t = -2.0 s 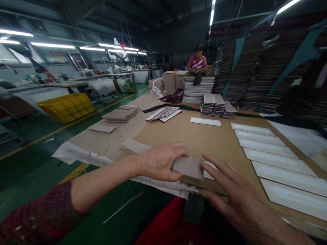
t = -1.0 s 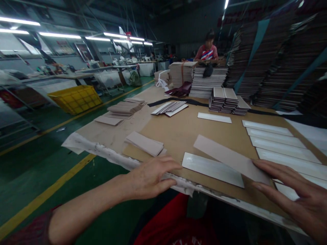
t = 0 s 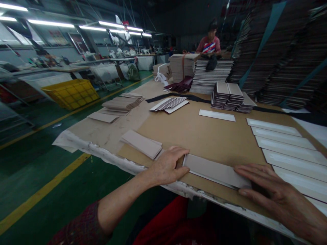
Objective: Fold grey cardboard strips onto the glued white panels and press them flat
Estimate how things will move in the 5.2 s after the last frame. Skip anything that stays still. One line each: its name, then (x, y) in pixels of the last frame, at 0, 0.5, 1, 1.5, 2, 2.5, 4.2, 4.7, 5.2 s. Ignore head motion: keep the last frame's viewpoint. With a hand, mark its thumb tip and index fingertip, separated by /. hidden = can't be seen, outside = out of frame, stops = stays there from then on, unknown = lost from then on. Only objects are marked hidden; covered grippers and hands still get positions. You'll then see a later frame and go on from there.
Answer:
grey cardboard strip: (217, 171) (216, 171) (214, 170) (214, 169) (212, 168) (210, 168) (281, 108) (246, 95) (248, 98)
glued white panel: (213, 174) (213, 174) (213, 174) (213, 174) (213, 174) (213, 174) (284, 106) (246, 94) hidden
left hand: (188, 170)/(191, 152) (189, 168)/(192, 156) (188, 166)/(193, 157) (188, 165)/(192, 157) (188, 165)/(193, 158) (187, 167)/(190, 162) unknown
right hand: (240, 190)/(232, 170) (238, 189)/(231, 170) (240, 186)/(231, 170) (241, 187)/(229, 169) (241, 188)/(228, 170) (235, 190)/(228, 172) (292, 120)/(285, 113) (246, 106)/(248, 102) (229, 115)/(228, 109)

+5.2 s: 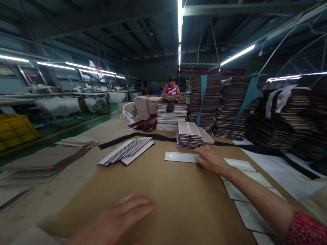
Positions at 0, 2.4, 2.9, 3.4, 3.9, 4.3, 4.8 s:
glued white panel: (183, 157) outside stops
left hand: (143, 224)/(159, 197) outside unknown

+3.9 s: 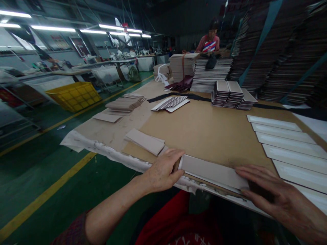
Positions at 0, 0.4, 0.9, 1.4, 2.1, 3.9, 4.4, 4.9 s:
grey cardboard strip: (215, 171) (213, 172) (210, 170) (210, 171) (207, 169) (256, 89) (246, 91) (250, 94)
glued white panel: (209, 178) (209, 178) (209, 178) (209, 178) (209, 178) (257, 87) (246, 89) hidden
left hand: (183, 172)/(188, 154) (183, 169)/(189, 155) (183, 167)/(189, 159) stops
right hand: (242, 190)/(235, 171) (239, 188)/(232, 171) (239, 189)/(230, 172) (240, 188)/(229, 171) (238, 192)/(228, 176) (258, 97)/(262, 94) (245, 101)/(248, 96) outside

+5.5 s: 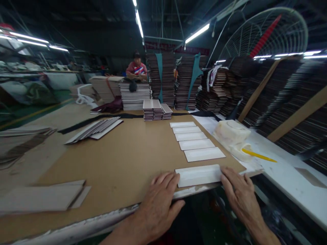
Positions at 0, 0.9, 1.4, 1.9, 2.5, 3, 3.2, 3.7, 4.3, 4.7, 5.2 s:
grey cardboard strip: (38, 199) (38, 199) (37, 207) (61, 223) (113, 201) (139, 191) (141, 188) (139, 190) (137, 191) (138, 190) (139, 190)
glued white panel: (199, 176) (144, 192) stops
left hand: (180, 201)/(182, 177) (43, 215)/(65, 192) (40, 215)/(60, 190) (80, 223)/(90, 198) (111, 208)/(111, 175) (117, 213)/(121, 185) (117, 210)/(120, 184) (118, 209)/(120, 184) (118, 205)/(121, 185) (119, 203)/(124, 187) (119, 202)/(124, 188)

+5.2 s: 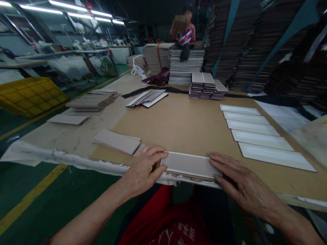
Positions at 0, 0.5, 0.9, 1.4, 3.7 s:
grey cardboard strip: (191, 165) (188, 164) (190, 164) (189, 164) (220, 84)
left hand: (165, 165)/(170, 155) (165, 166)/(170, 157) (165, 167)/(170, 157) (166, 170)/(170, 158) (227, 163)/(233, 148)
right hand: (218, 178)/(209, 161) (213, 178)/(208, 164) (222, 177)/(214, 160) (213, 186)/(208, 164) (314, 167)/(309, 157)

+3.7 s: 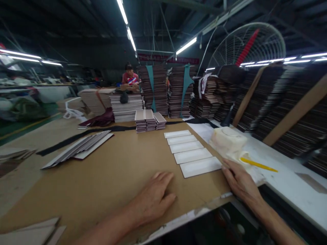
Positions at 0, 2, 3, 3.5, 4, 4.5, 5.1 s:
grey cardboard strip: (26, 238) (92, 233) (160, 199) (158, 202) (157, 203) (154, 205) (153, 206)
left hand: (173, 198)/(176, 177) outside/(82, 233) outside/(117, 210) (115, 244)/(116, 209) (115, 240)/(118, 213) (113, 237)/(119, 216) (112, 236)/(118, 217)
right hand: (225, 168)/(222, 160) outside/(162, 218) (176, 210)/(171, 192) (173, 210)/(167, 194) (173, 209)/(166, 194) stops

